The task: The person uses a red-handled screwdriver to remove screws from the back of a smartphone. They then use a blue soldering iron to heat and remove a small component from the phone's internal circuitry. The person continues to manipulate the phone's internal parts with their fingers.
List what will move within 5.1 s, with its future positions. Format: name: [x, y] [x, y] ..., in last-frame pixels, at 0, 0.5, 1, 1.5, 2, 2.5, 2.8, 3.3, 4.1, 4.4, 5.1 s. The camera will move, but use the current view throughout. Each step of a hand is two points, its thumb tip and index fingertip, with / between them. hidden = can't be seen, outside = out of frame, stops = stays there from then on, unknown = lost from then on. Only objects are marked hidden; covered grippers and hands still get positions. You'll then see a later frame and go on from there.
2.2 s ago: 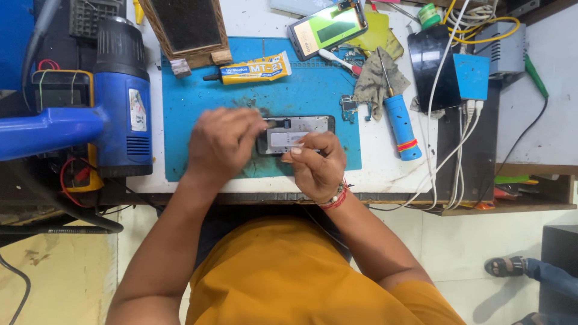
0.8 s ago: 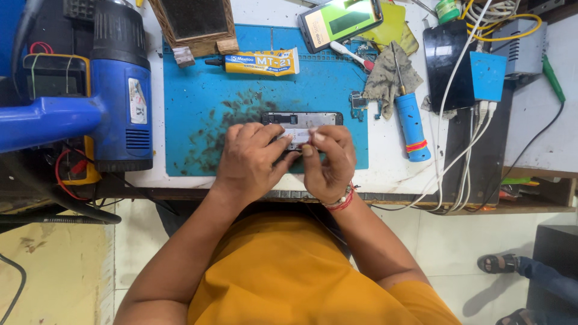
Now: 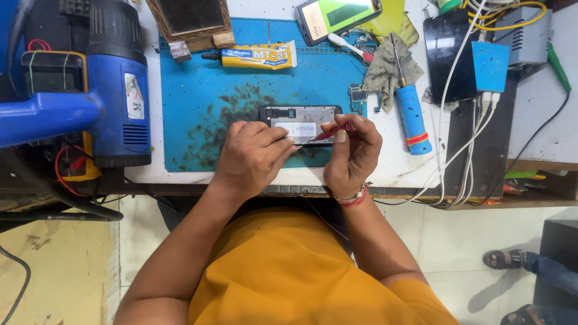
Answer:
small red screwdriver: [329, 134] [326, 142] [326, 125] [321, 132] [322, 133] [323, 137] [339, 130] [346, 135] [365, 136] [365, 138] [361, 141]
left hand: [294, 151]/[292, 143] [294, 152]/[292, 142] [293, 152]/[291, 143] [292, 152]/[291, 143] [294, 151]/[293, 142] [302, 154]/[304, 142] [305, 155]/[305, 140] [306, 155]/[304, 146] [307, 151]/[294, 150] stops
right hand: [342, 135]/[356, 121] [313, 145]/[327, 140] [321, 140]/[324, 131] [327, 138]/[329, 125] [324, 138]/[327, 124] [328, 138]/[335, 123] [350, 135]/[371, 114] [357, 137]/[381, 118] [370, 137]/[391, 126] [367, 138]/[389, 131] [363, 142]/[377, 136]

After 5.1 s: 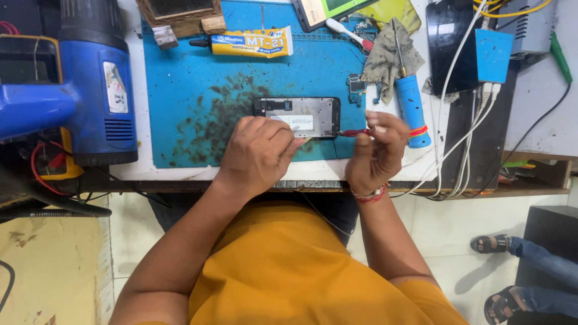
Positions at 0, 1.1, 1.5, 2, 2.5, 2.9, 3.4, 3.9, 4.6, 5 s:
small red screwdriver: [359, 133] [352, 127] [359, 127] [362, 128] [367, 128] [366, 132] [333, 127] [397, 88] [359, 130] [345, 134]
left hand: [302, 142]/[288, 143] [281, 119]/[272, 95] [307, 151]/[302, 134] [307, 151]/[302, 136] [308, 150]/[300, 140] [309, 152]/[304, 139] [308, 151]/[304, 135] stops
right hand: [362, 134]/[376, 127] [360, 130]/[367, 116] [368, 128]/[376, 113] [376, 130]/[387, 114] [382, 132]/[396, 118] [347, 135]/[363, 104] [338, 137]/[334, 119] [371, 99]/[379, 92] [332, 127]/[349, 133] [341, 130]/[352, 139]

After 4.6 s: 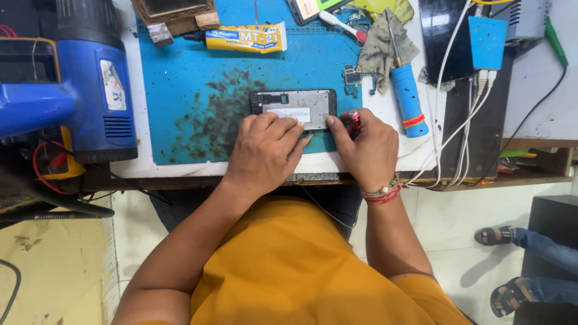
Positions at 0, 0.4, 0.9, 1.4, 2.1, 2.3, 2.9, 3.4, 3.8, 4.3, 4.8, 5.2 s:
black smartphone with exposed metal frame: [294, 110] [292, 111] [292, 110] [291, 110] [282, 81] [291, 78] [214, 118] [281, 130] [299, 111] stops
small red screwdriver: [355, 122] [343, 127] [332, 102] [329, 81] [332, 77] [352, 79] [298, 85] [320, 50] [324, 57] stops
blue soldering iron tool: [407, 96] [407, 96] [407, 96] [407, 96] [407, 96] [407, 96] [407, 96] [407, 96] [411, 92] [337, 169] [319, 168] [318, 170]
left hand: [305, 143]/[300, 128] [304, 142]/[299, 126] [302, 145]/[298, 127] [277, 141]/[244, 77] [265, 124]/[201, 73] [264, 123]/[226, 79] [217, 133]/[213, 104] [278, 127]/[281, 110] [284, 118]/[271, 82] [285, 156]/[252, 121] stops
right hand: [328, 120]/[345, 125] [338, 123]/[349, 132] [312, 100]/[316, 97] [301, 78]/[302, 67] [311, 76]/[304, 60] [320, 71]/[317, 54] [276, 90]/[302, 102] [330, 56]/[341, 39] [400, 98]/[425, 85] [325, 178]/[339, 154] [307, 173]/[322, 154] [307, 177]/[320, 156]

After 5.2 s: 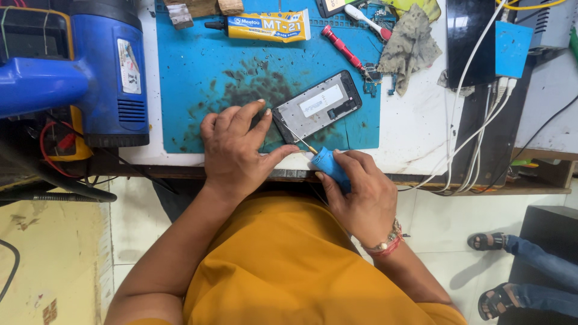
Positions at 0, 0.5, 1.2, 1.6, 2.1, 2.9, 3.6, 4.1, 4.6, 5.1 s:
blue soldering iron tool: [332, 168] [334, 173] [336, 179] [338, 182] [342, 185] [335, 177] [342, 185] [349, 187] [357, 184] [343, 187]
left hand: [295, 153]/[268, 116] [295, 153]/[268, 117] [294, 153]/[268, 117] [295, 154]/[267, 117] [295, 155]/[267, 117] [292, 150]/[271, 123] [292, 151]/[271, 123] [291, 151]/[270, 123] [295, 154]/[274, 113] [297, 156]/[276, 104]
right hand: [321, 174]/[336, 154] [323, 179]/[337, 160] [326, 186]/[341, 166] [328, 189]/[343, 170] [331, 192]/[346, 173] [325, 185]/[340, 164] [331, 191]/[345, 173] [339, 194]/[350, 175] [348, 193]/[356, 171] [332, 194]/[345, 174]

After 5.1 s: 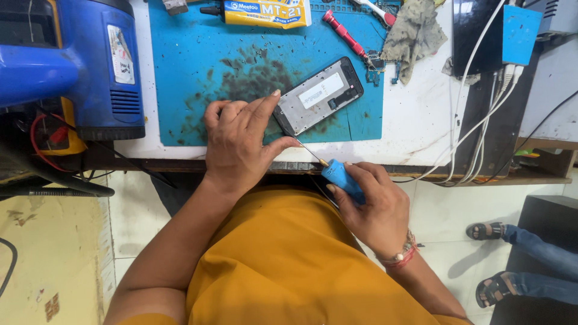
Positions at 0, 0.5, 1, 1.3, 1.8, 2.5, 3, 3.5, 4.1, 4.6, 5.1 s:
blue soldering iron tool: [344, 180] [339, 179] [343, 185] [345, 186] [349, 189] [340, 185] [344, 188] [340, 185] [339, 186] [339, 187] [328, 175]
left hand: [297, 148]/[275, 94] [286, 149]/[280, 107] [286, 143]/[280, 109] [287, 144]/[280, 110] [287, 145]/[278, 112] [287, 146]/[279, 113] [286, 146]/[278, 113] [287, 147]/[273, 93] [289, 148]/[274, 93] [288, 149]/[274, 92] [288, 149]/[270, 87]
right hand: [333, 187]/[347, 167] [328, 186]/[343, 166] [332, 193]/[346, 172] [334, 193]/[348, 172] [338, 196]/[352, 176] [329, 192]/[344, 172] [332, 195]/[348, 174] [330, 193]/[346, 172] [328, 194]/[343, 173] [327, 194]/[343, 174] [318, 184]/[332, 163]

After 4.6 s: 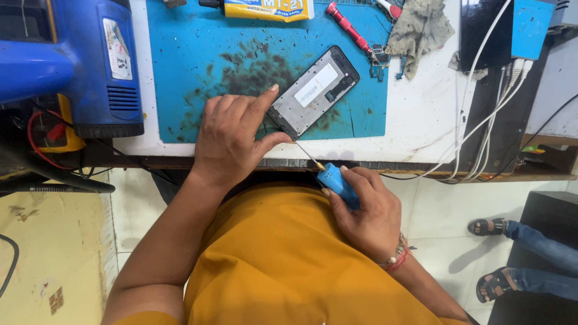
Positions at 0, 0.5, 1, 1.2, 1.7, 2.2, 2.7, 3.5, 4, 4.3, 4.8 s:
black smartphone with exposed metal frame: [313, 91] [312, 91] [310, 89] [309, 90] [308, 91] [314, 90] [314, 90] [314, 90] [314, 90] [314, 90] [335, 86]
blue soldering iron tool: [340, 184] [329, 173] [325, 167] [326, 166] [328, 162] [334, 155] [349, 160] [343, 211] [380, 145] [356, 136] [367, 136]
left hand: [288, 146]/[274, 88] [288, 146]/[269, 82] [288, 147]/[265, 78] [289, 148]/[262, 76] [289, 148]/[261, 75] [289, 148]/[259, 75] [291, 158]/[283, 106] [256, 221]/[252, 226] [233, 180]/[221, 168] [310, 154]/[285, 93] [309, 152]/[292, 105]
right hand: [327, 191]/[343, 171] [318, 181]/[333, 160] [314, 174]/[329, 153] [314, 174]/[331, 153] [318, 169]/[332, 149] [324, 160]/[341, 139] [335, 165]/[350, 141] [344, 223]/[346, 198] [373, 151]/[379, 129] [364, 127]/[351, 112] [350, 142]/[371, 120]

